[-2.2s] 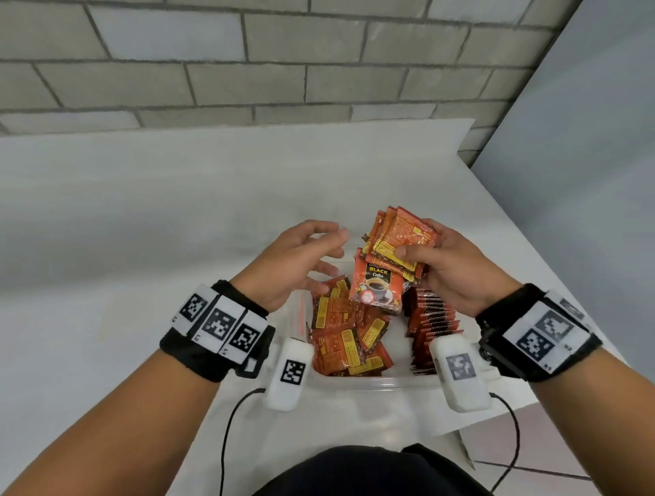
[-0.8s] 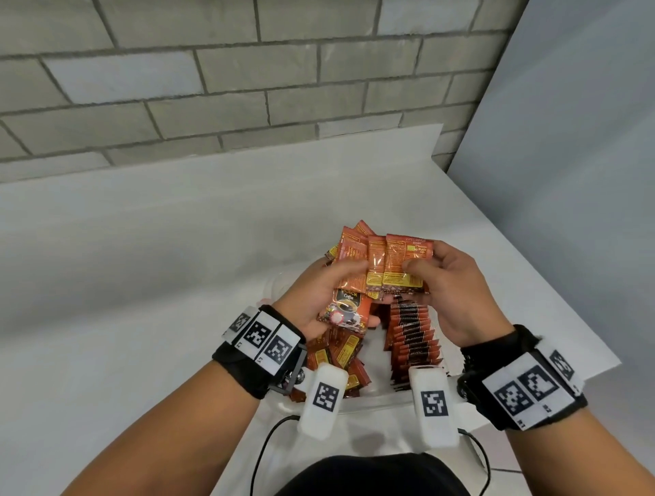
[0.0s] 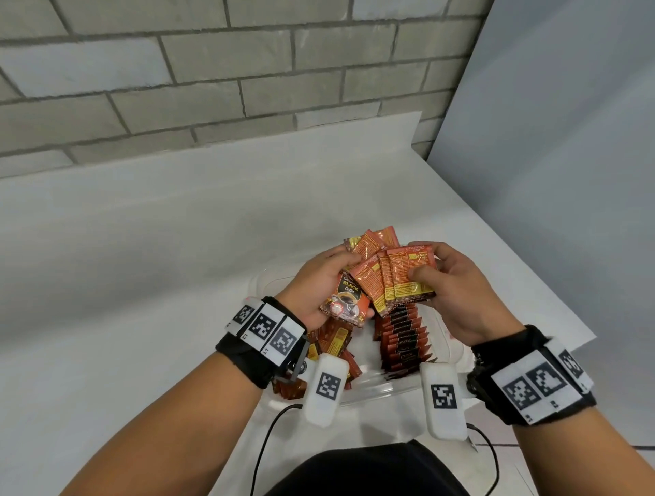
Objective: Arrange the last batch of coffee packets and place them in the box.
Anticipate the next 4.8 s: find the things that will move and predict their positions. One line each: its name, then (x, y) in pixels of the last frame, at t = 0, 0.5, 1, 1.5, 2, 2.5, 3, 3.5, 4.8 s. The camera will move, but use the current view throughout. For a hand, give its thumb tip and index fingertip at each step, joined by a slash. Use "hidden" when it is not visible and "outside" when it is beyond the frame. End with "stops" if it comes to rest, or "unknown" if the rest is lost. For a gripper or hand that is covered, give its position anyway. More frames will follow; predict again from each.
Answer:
stack of orange coffee packets: (383, 272) (391, 264) (399, 267) (409, 268) (402, 271) (402, 264) (370, 265) (374, 264) (365, 264)
left hand: (363, 258)/(372, 260) (376, 271)/(376, 250) (383, 265)/(389, 257) (379, 266)/(388, 258) (378, 231)/(381, 248) (402, 243)/(404, 254) (384, 255)/(398, 238) (378, 234)/(401, 246) (376, 263)/(396, 248)
right hand: (406, 271)/(402, 251) (421, 269)/(412, 251) (423, 267)/(413, 255) (432, 263)/(425, 251) (417, 268)/(409, 251) (416, 260)/(398, 238) (377, 262)/(397, 213) (351, 302)/(360, 206) (379, 248)/(385, 217)

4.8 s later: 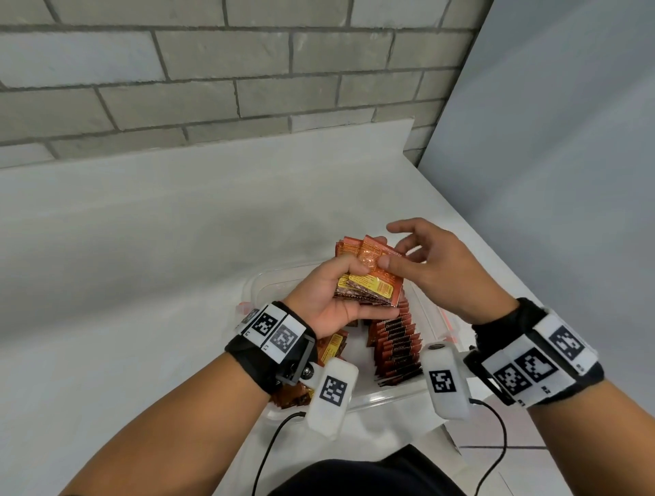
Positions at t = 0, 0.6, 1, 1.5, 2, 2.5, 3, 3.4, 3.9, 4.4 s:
stack of orange coffee packets: (363, 271) (343, 260) (341, 257) (307, 240) (294, 245) (307, 248) (308, 248) (306, 247) (334, 257) (322, 241)
orange coffee packet: (381, 268) (365, 263) (377, 260) (368, 242) (341, 308) (337, 311) (335, 308) (340, 310) stops
left hand: (375, 271)/(394, 256) (362, 260)/(375, 245) (371, 257)/(376, 246) (332, 234)/(330, 227) (313, 234)/(313, 233) (327, 239)/(325, 238) (328, 238)/(326, 238) (321, 233)/(325, 237) (347, 243)/(359, 241) (344, 247)/(350, 239)
right hand: (378, 255)/(383, 224) (363, 293)/(364, 279) (383, 273)/(386, 262) (383, 245)/(381, 239) (347, 300)/(345, 299) (351, 300)/(353, 297) (348, 291)/(346, 285) (347, 284)/(351, 277) (356, 248)/(354, 229) (373, 273)/(362, 265)

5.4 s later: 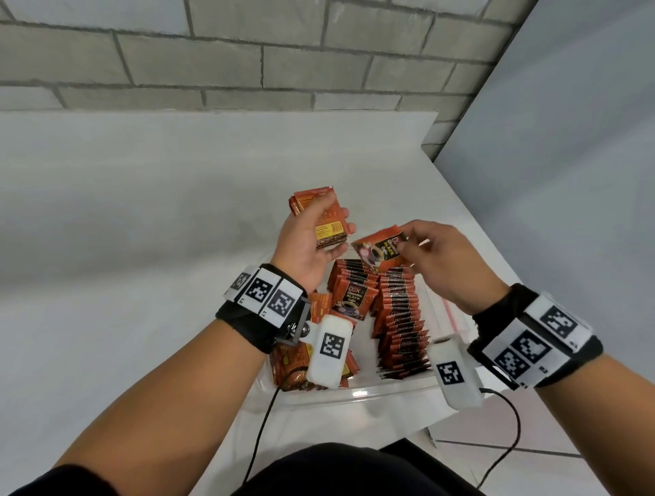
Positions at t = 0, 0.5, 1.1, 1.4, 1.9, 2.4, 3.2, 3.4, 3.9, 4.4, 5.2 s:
stack of orange coffee packets: (320, 217) (324, 222) (327, 223) (328, 224) (358, 245) (346, 242) (337, 226) stops
orange coffee packet: (381, 248) (351, 301) (348, 298) (348, 298) (356, 302) (356, 302) (356, 302) (356, 302) hidden hidden hidden
orange coffee packet: hidden hidden hidden hidden hidden (376, 232) (367, 243) (375, 234) (359, 303) (351, 300) (349, 301)
left hand: (337, 195)/(338, 201) (340, 201)/(342, 207) (341, 204)/(346, 209) (342, 205)/(346, 211) (376, 247)/(380, 235) (349, 212)/(366, 224) (359, 236)/(362, 220) (362, 224)/(364, 216) (341, 212)/(344, 207) (342, 214)/(347, 207) (345, 215)/(349, 210)
right hand: (399, 241)/(387, 241) (369, 291)/(360, 295) (366, 290)/(365, 290) (361, 296)/(365, 288) (382, 230)/(380, 219) (388, 251)/(396, 246) (386, 239)/(385, 220) (384, 246)/(388, 238) (370, 293)/(361, 293) (373, 297)/(368, 300) (367, 290)/(369, 286)

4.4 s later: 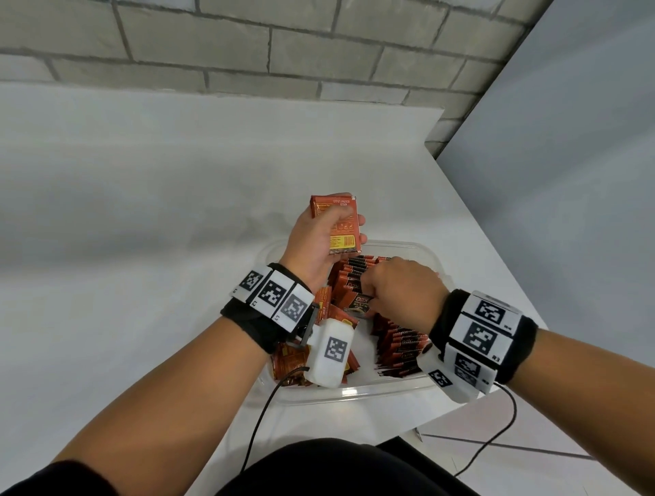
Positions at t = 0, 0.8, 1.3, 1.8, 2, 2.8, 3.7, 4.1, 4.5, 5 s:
stack of orange coffee packets: (338, 224) (340, 225) (349, 231) (351, 239) (356, 237) (347, 223) (341, 227) stops
orange coffee packet: hidden hidden hidden (387, 235) (387, 225) (381, 239) (356, 301) (353, 298) (351, 301) (348, 296)
left hand: (350, 208)/(354, 202) (352, 210)/(356, 205) (353, 218)/(362, 213) (376, 214)/(387, 226) (368, 205)/(381, 221) (371, 242)/(379, 220) (353, 217)/(356, 208) stops
right hand: (376, 294)/(370, 297) (369, 287)/(372, 283) (380, 260)/(382, 262) (396, 228)/(404, 210) (398, 233)/(408, 231) (394, 238)/(394, 220) (380, 291)/(372, 293) (377, 290)/(376, 291) (374, 295)/(371, 298) (372, 284)/(375, 290)

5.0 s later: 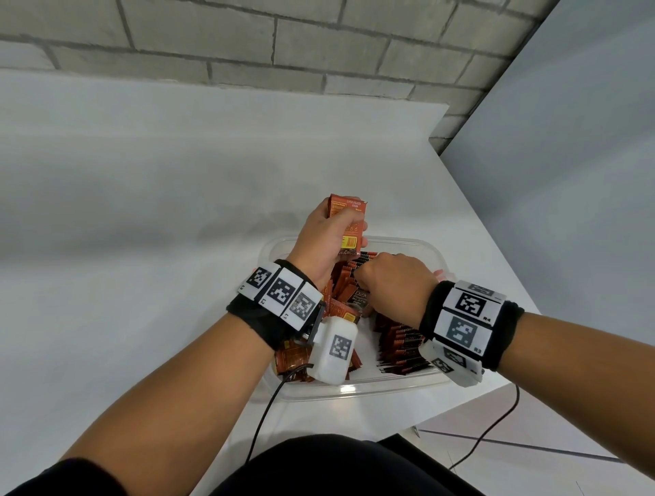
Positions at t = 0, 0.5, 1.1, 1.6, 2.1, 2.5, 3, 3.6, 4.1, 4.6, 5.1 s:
stack of orange coffee packets: (348, 223) (348, 223) (348, 224) (346, 224) (348, 223) (348, 224) (348, 223) (364, 234) (363, 240) (354, 224) (354, 222)
orange coffee packet: hidden hidden hidden hidden hidden hidden hidden hidden (409, 218) (384, 239) (401, 238)
left hand: (361, 213)/(362, 205) (361, 213)/(364, 205) (360, 213)/(363, 205) (359, 212)/(361, 207) (361, 212)/(363, 207) (361, 211)/(363, 205) (359, 211)/(363, 205) (375, 225)/(379, 217) (377, 204)/(386, 224) (377, 241)/(383, 220) (382, 239)/(385, 221)
right hand: (375, 281)/(379, 287) (376, 281)/(368, 286) (363, 313)/(365, 318) (340, 317)/(334, 331) (355, 327)/(351, 339) (341, 334)/(328, 345) (325, 322)/(311, 319) (399, 245)/(398, 238) (411, 231)/(426, 229) (396, 257)/(408, 241) (409, 241)/(411, 234)

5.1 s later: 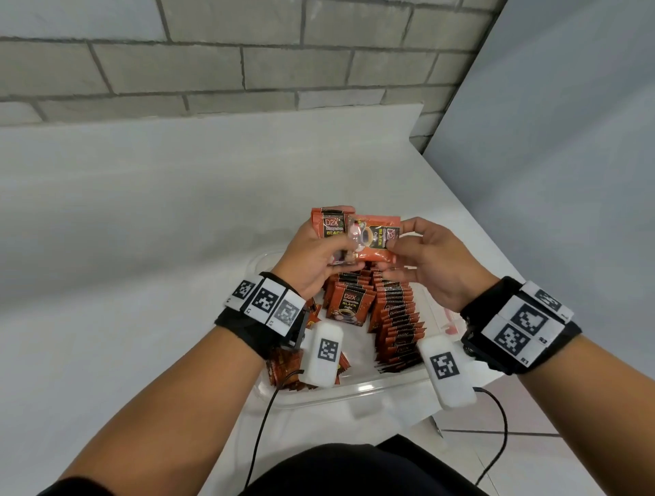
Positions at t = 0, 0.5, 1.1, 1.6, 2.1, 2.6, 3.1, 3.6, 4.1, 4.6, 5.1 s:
stack of orange coffee packets: (332, 229) (325, 229) (326, 229) (327, 229) (343, 240) (338, 243) (321, 228) (322, 228) (324, 228) stops
orange coffee packet: (375, 238) (351, 307) (343, 304) (341, 302) (349, 307) (349, 307) hidden hidden hidden hidden hidden
orange coffee packet: hidden hidden hidden hidden hidden (374, 223) (356, 301) (345, 313) stops
left hand: (360, 242)/(360, 224) (340, 220)/(340, 212) (341, 222)/(341, 212) (342, 222)/(342, 212) (355, 235)/(356, 225) (348, 207)/(365, 225) (326, 204)/(337, 210) (330, 205)/(338, 210) (334, 207)/(340, 211) stops
right hand: (386, 240)/(387, 234) (362, 296)/(356, 295) (367, 299)/(364, 302) (364, 298)/(364, 298) (372, 238)/(374, 224) (382, 228)/(392, 221) (370, 285)/(371, 285) (352, 306)/(352, 303) (364, 301)/(366, 303) (363, 304)/(366, 300) (361, 301)/(375, 296)

